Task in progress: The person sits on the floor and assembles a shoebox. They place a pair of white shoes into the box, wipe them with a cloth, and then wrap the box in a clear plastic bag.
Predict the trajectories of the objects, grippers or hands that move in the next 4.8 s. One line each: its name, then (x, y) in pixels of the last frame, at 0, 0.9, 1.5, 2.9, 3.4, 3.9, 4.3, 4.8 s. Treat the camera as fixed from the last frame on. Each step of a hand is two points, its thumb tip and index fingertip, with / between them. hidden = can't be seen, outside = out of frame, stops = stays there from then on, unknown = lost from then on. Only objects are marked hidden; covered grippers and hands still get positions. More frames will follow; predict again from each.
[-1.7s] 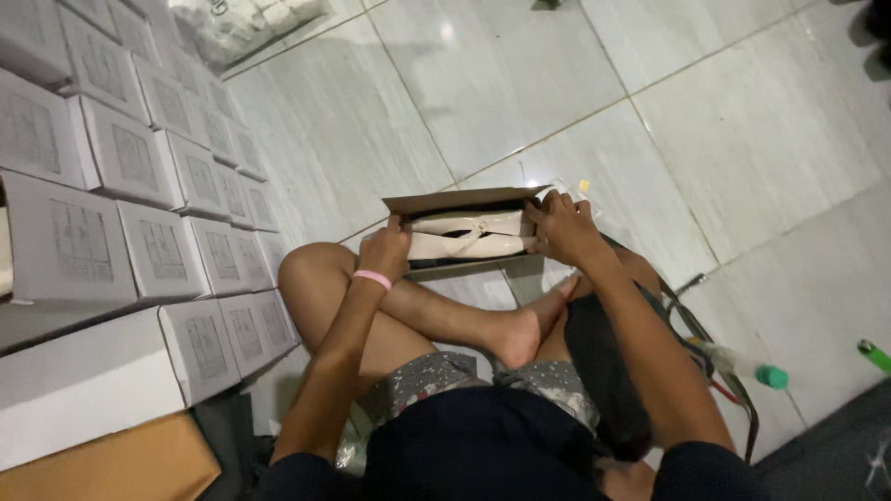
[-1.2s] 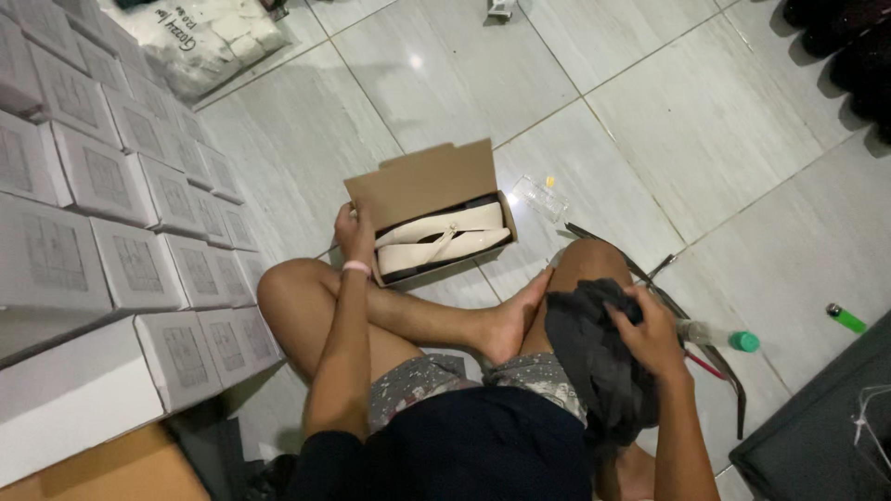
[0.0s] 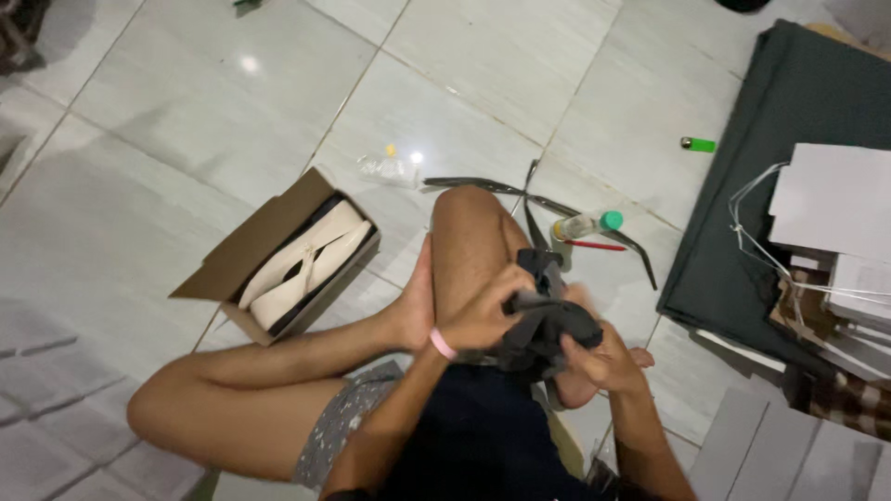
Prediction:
open cardboard shoebox with white shoes: (292, 262) (292, 262) (292, 262) (277, 241) stops
dark gray cloth: (546, 327) (560, 299) (580, 285) (400, 235) (408, 224) (398, 237) (400, 239) (395, 244)
small plastic bottle with green cap: (585, 225) (587, 225) (618, 218) (434, 132) stops
left hand: (538, 329)/(539, 308) (415, 335)/(408, 318) (283, 318)/(261, 315) (249, 289)/(225, 277) (252, 287)/(229, 277) stops
right hand: (570, 345)/(559, 320) (591, 221)/(619, 219) (658, 212)/(654, 218) (344, 274)/(345, 260) (349, 261)/(356, 250) (330, 307)/(335, 293) (326, 307)/(333, 295) (320, 315)/(327, 302)

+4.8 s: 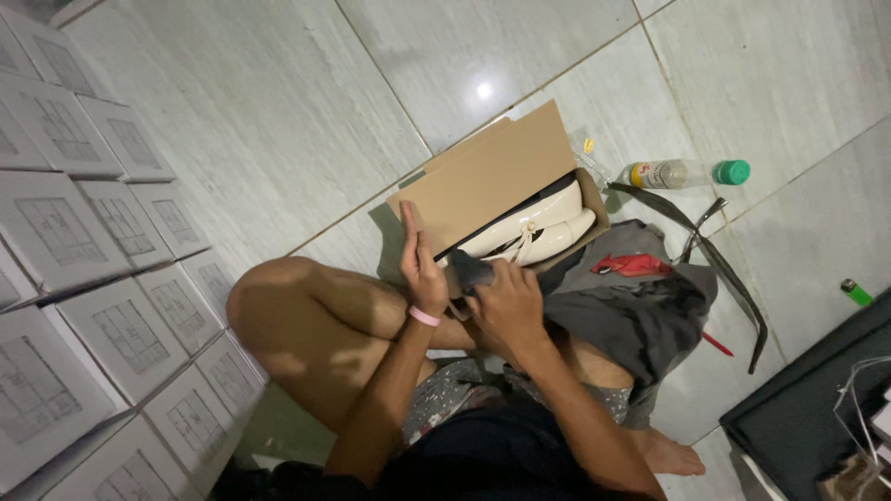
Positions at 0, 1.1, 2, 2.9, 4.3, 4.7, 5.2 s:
open cardboard shoebox with white shoes: (501, 214) (510, 219) (510, 221) (522, 221) (523, 228) (518, 233) (520, 236)
dark gray cloth: (635, 303) (628, 304) (627, 306) (641, 307) (644, 297) (645, 293) (644, 288)
right hand: (475, 297)/(487, 287) (470, 307)/(489, 301) (461, 298)/(477, 292) (531, 262)/(546, 259) (531, 296)/(543, 285) (526, 293)/(539, 283) (497, 303)/(511, 288)

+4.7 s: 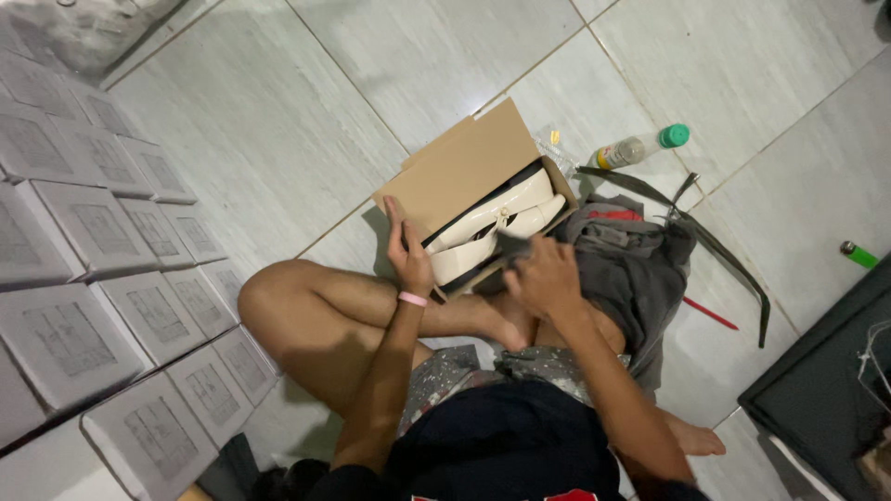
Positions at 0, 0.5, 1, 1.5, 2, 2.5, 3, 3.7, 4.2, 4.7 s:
open cardboard shoebox with white shoes: (480, 210) (481, 210) (483, 213) (489, 215) (446, 296) outside outside outside outside outside
dark gray cloth: (631, 267) (629, 262) (601, 270) (634, 264) (617, 263) (495, 245) (495, 245) (495, 245) (495, 245) (613, 247)
left hand: (409, 221)/(391, 196) (400, 225)/(390, 197) (404, 224)/(388, 199) (437, 269)/(432, 259) (340, 354)/(322, 317) outside outside (33, 491)/outside outside (400, 297)/(443, 260)
right hand: (507, 273)/(520, 264) (480, 284)/(492, 271) (445, 299)/(466, 284) (642, 231)/(657, 244) (613, 229)/(626, 226) (214, 461)/(195, 384) outside outside outside (485, 271)/(514, 221)

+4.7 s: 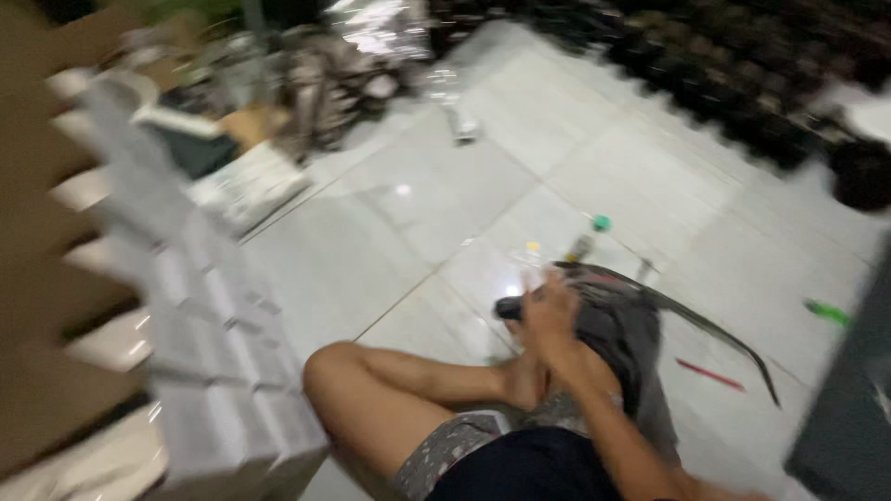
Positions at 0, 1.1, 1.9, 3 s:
dark gray cloth: (613, 327) outside outside hidden
small plastic bottle with green cap: (586, 241) (586, 241) (680, 196) (857, 113)
left hand: (445, 312)/(474, 304) (540, 338)/(524, 310) (698, 210)/(684, 191) (862, 120)/(861, 107)
right hand: (507, 326)/(522, 287) (767, 499)/(807, 500) outside outside

